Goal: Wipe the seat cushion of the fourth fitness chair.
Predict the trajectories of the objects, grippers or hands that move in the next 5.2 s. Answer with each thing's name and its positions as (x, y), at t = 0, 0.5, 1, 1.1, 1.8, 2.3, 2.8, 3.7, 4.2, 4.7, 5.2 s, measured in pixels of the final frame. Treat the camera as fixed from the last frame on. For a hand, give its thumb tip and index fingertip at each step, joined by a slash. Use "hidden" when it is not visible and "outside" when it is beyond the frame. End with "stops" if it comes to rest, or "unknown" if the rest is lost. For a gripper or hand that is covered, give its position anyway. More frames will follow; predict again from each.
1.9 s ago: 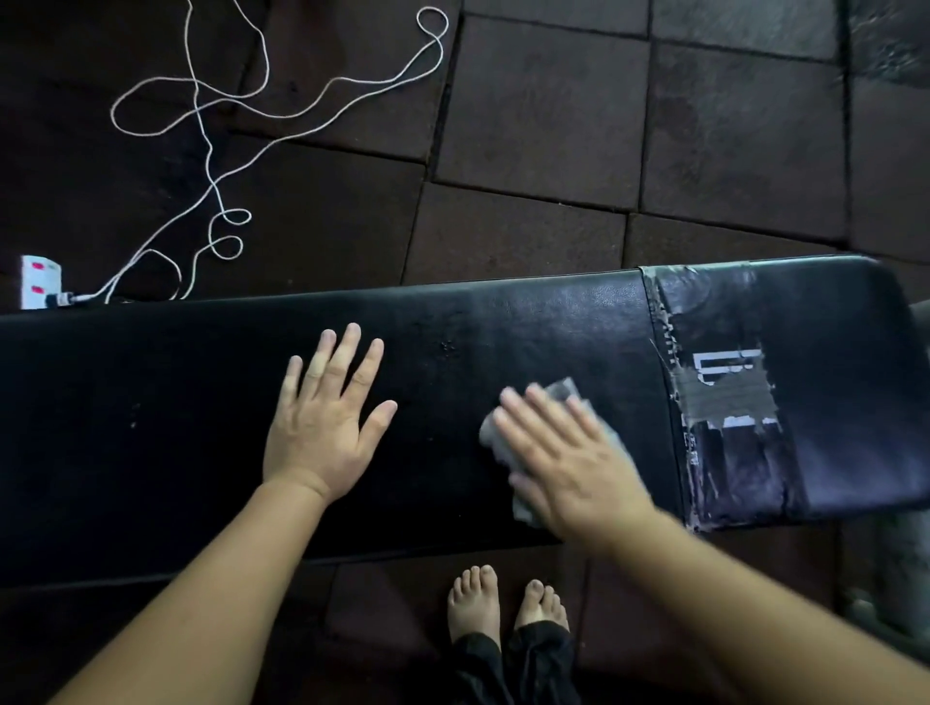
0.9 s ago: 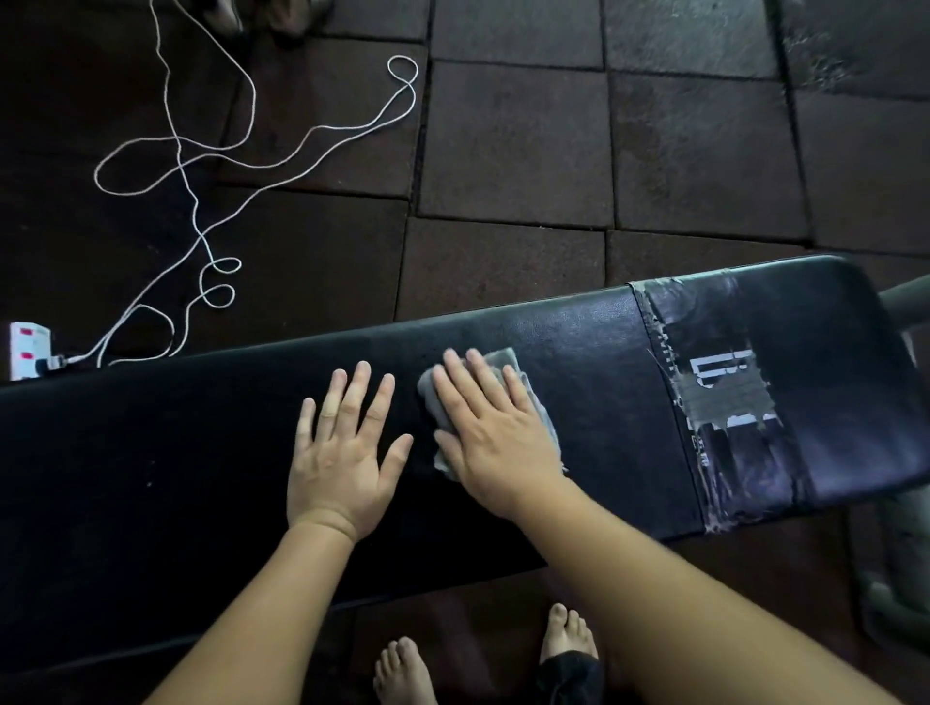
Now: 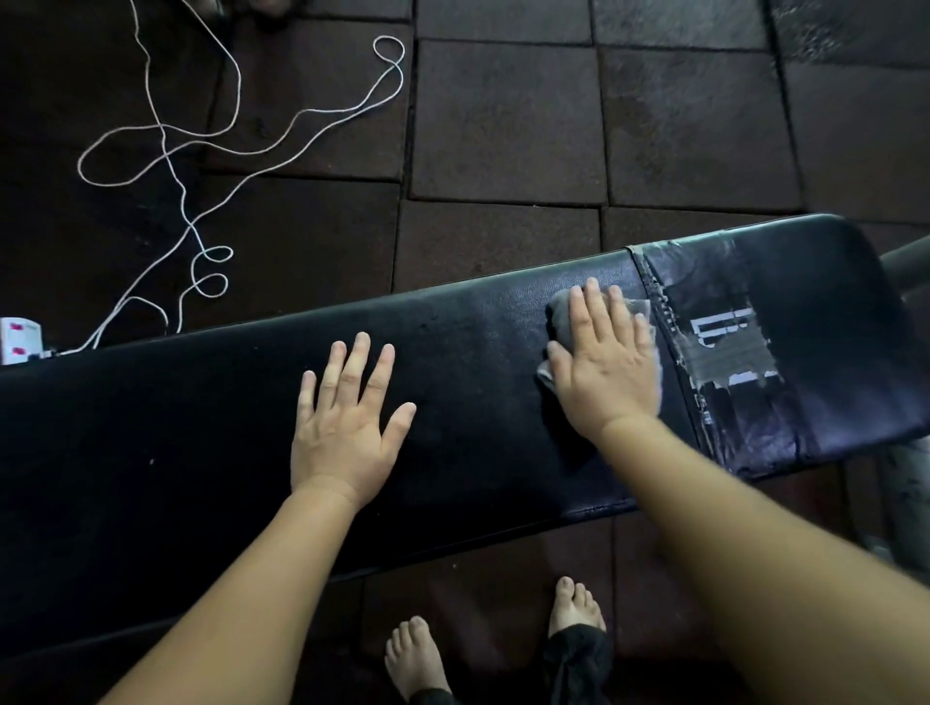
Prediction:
gray cleaning cloth: (600, 349) (520, 347) (412, 353) (505, 328) (499, 428) (512, 442) (498, 404) (183, 418) (215, 374) (289, 444) (303, 460)
left hand: (404, 402)/(380, 345) (277, 424)/(258, 370) (261, 433)/(241, 377) (261, 434)/(241, 378) (260, 432)/(241, 376) (259, 433)/(239, 375) (258, 437)/(240, 379) (49, 483)/(43, 423) (59, 485)/(47, 424) (57, 485)/(44, 424) (53, 484)/(39, 425)
right hand: (555, 342)/(582, 289) (480, 354)/(496, 298) (374, 366)/(385, 304) (461, 325)/(491, 274) (455, 422)/(500, 373) (471, 433)/(513, 385) (458, 390)/(498, 342) (124, 423)/(152, 355) (159, 363)/(197, 306) (244, 435)/(297, 380) (258, 453)/(304, 395)

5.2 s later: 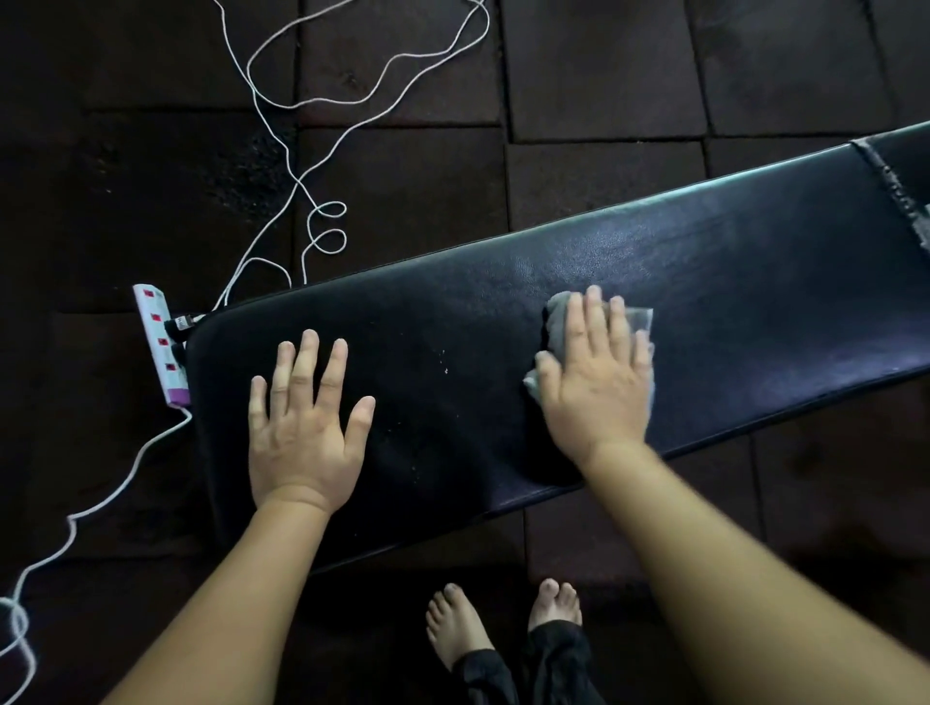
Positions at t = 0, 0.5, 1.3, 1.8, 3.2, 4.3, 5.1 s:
gray cleaning cloth: (593, 358) (565, 330) (403, 392) (387, 348) (251, 394) (267, 436) (265, 467)
left hand: (360, 398)/(327, 345) (361, 397)/(329, 343) (302, 405)/(284, 346) (298, 409)/(282, 353) (199, 490)/(192, 416) (215, 548)/(192, 461) (236, 576)/(199, 482)
right hand: (547, 355)/(580, 298) (523, 330)/(544, 271) (355, 424)/(355, 353) (338, 369)/(339, 303) (210, 413)/(205, 351) (223, 458)/(222, 390) (213, 483)/(216, 409)

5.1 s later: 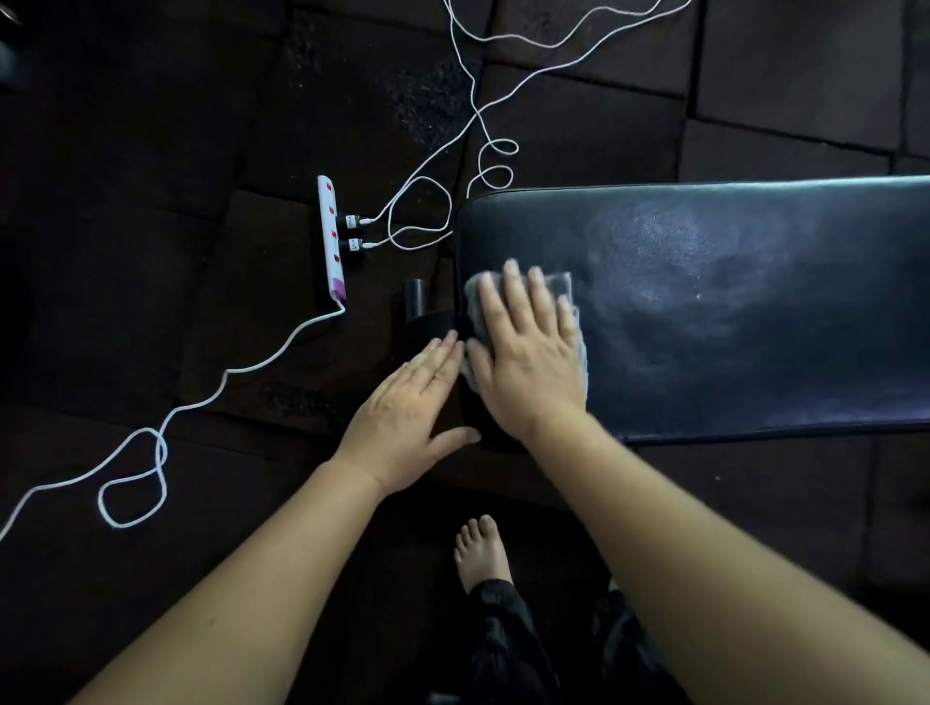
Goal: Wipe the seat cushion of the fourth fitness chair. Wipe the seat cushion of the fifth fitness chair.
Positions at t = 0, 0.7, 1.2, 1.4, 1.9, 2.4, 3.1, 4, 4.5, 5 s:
gray cleaning cloth: (525, 337) (536, 391) (531, 356) (532, 360) outside hidden hidden hidden hidden hidden
left hand: (477, 428)/(457, 338) (476, 430)/(457, 337) (475, 428)/(455, 337) (473, 418)/(454, 328) (718, 384)/(661, 229) unknown
right hand: (476, 340)/(492, 275) (492, 416)/(494, 347) (477, 365)/(498, 295) (490, 362)/(497, 304) outside/(904, 228) unknown

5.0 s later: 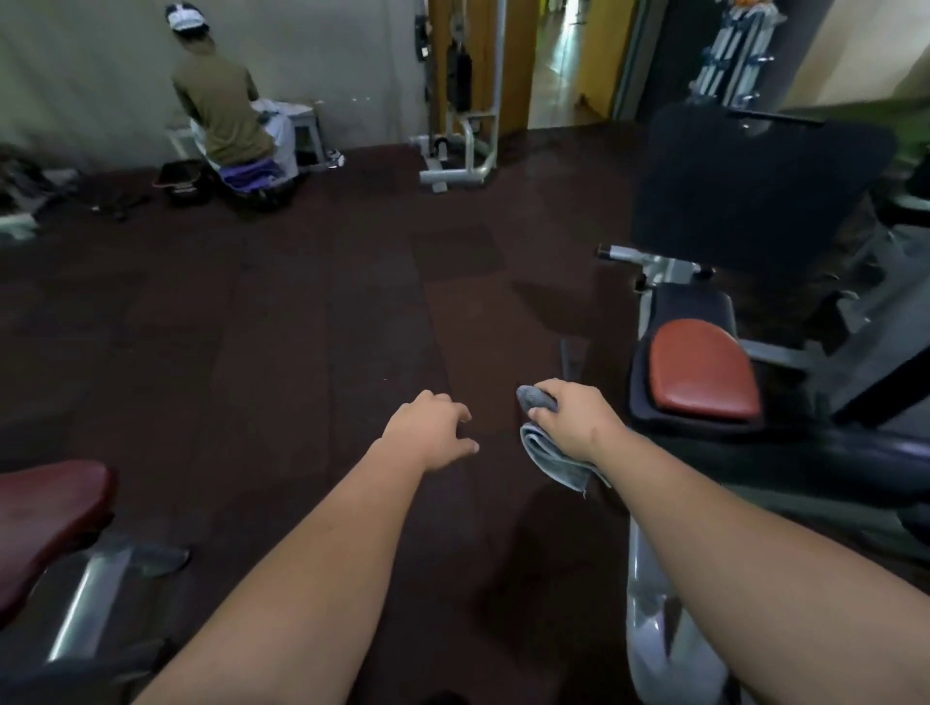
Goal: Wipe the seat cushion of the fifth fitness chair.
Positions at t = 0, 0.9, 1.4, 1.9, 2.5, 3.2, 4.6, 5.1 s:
gray cleaning cloth: (555, 440) (343, 250) (203, 248) (43, 286) outside outside outside outside
left hand: (478, 443)/(469, 417) (295, 278)/(277, 277) (177, 285)/(153, 292) (29, 335)/(0, 357) outside (9, 520)/outside (18, 523)/(16, 557) (19, 522)/(17, 556)
right hand: (535, 410)/(535, 405) (322, 238)/(314, 238) (176, 244)/(165, 246) (12, 289)/(10, 297) outside outside outside (15, 488)/outside

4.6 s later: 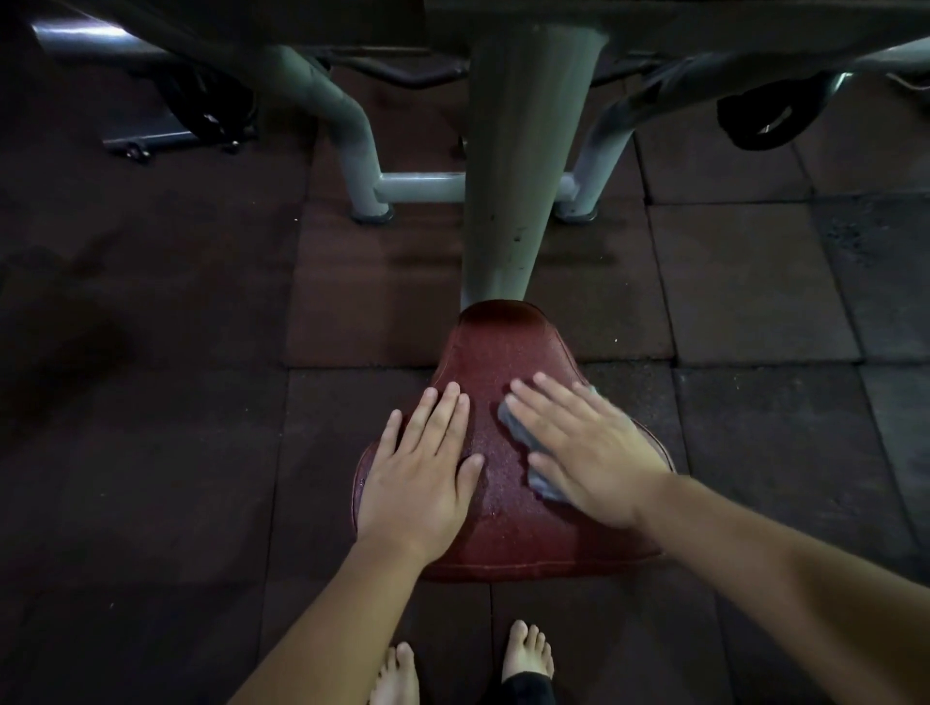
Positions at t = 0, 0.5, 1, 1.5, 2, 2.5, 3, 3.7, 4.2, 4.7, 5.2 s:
gray cleaning cloth: (559, 440) (557, 521) (607, 530) (592, 516) (513, 504) (486, 435) (512, 379) (461, 492) (418, 493) (405, 492) (431, 440)
left hand: (475, 451)/(460, 396) (472, 451)/(459, 396) (475, 453)/(458, 395) (477, 451)/(460, 391) (424, 487)/(405, 417) (420, 482)/(404, 420) (422, 482)/(406, 419) (382, 542)/(345, 453) (380, 565)/(342, 462) (373, 559)/(342, 461) (374, 560)/(342, 460)
right hand: (535, 451)/(517, 394) (515, 532)/(516, 463) (576, 542)/(577, 468) (541, 533)/(548, 458) (468, 539)/(466, 457) (441, 446)/(451, 382) (465, 374)/(488, 318) (412, 516)/(421, 440) (370, 511)/(380, 436) (355, 505)/(367, 437) (381, 424)/(404, 374)

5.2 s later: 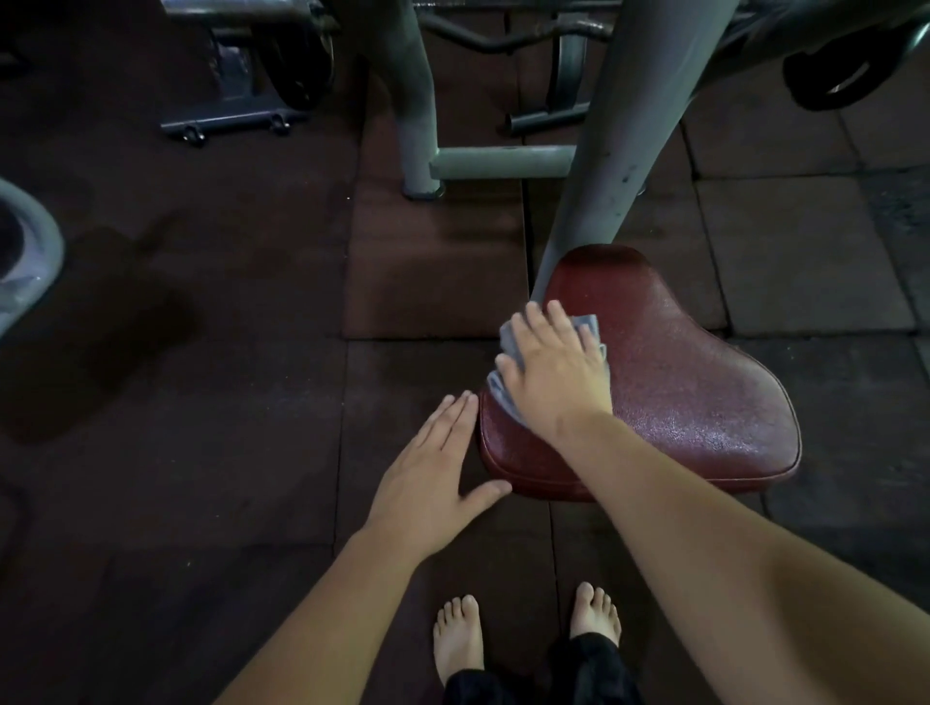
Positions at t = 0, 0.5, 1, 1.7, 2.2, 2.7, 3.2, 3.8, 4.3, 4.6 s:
gray cleaning cloth: (549, 371) (541, 380) (530, 413) (553, 402) (584, 370) (628, 346) (669, 365) (724, 374) (675, 413) (664, 364)
left hand: (510, 476)/(471, 386) (510, 475)/(473, 388) (506, 475)/(470, 388) (538, 471)/(486, 367) (558, 449)/(499, 355) (561, 448)/(501, 356) (562, 449)/(502, 353) (563, 449)/(502, 356) (553, 460)/(492, 363) (544, 472)/(483, 371)
right hand: (504, 354)/(518, 311) (493, 379)/(494, 334) (491, 425)/(481, 375) (512, 419)/(506, 360) (548, 384)/(541, 326) (592, 356)/(587, 301) (628, 354)/(651, 302) (687, 352)/(727, 312) (627, 404)/(669, 350) (626, 353)/(653, 302)

